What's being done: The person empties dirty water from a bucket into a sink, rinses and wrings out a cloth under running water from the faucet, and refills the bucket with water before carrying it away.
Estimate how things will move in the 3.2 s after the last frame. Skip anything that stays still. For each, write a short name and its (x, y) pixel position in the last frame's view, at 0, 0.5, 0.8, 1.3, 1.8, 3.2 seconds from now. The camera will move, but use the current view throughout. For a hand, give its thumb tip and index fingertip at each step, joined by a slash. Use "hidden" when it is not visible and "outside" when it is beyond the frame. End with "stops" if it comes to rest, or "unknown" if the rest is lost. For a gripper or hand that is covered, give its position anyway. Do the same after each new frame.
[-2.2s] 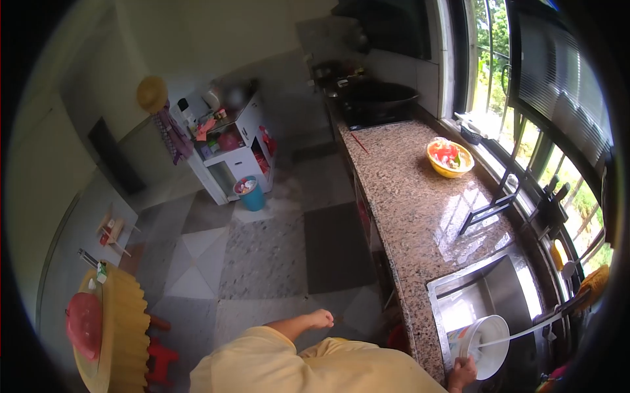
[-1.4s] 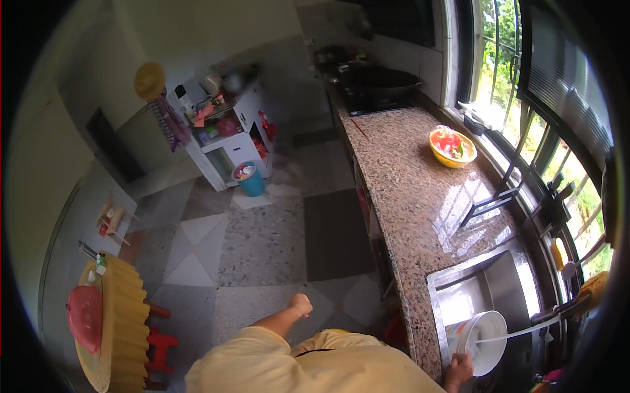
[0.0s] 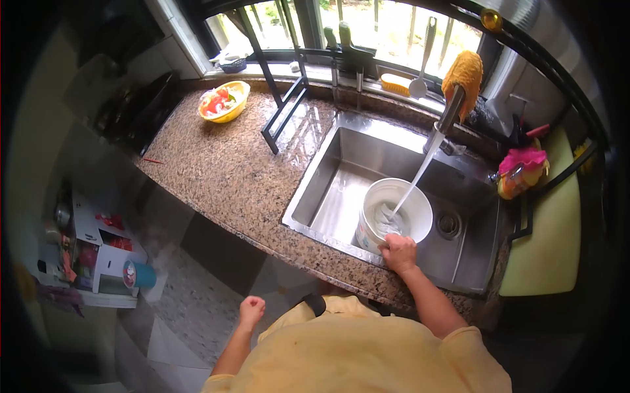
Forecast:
white plastic bucket: (395, 214) (397, 215) (399, 214) (398, 207) (404, 194) (204, 277)
left hand: (264, 301)/(262, 301) (345, 247)/(343, 242) (368, 231)/(355, 230) (375, 227)/(373, 225) (382, 208)/(374, 204) (189, 301)/(192, 289)
right hand: (380, 248)/(386, 243) (381, 248)/(387, 246) (382, 247)/(387, 246) (391, 229)/(396, 221) (455, 160)/(460, 155) (232, 260)/(242, 260)

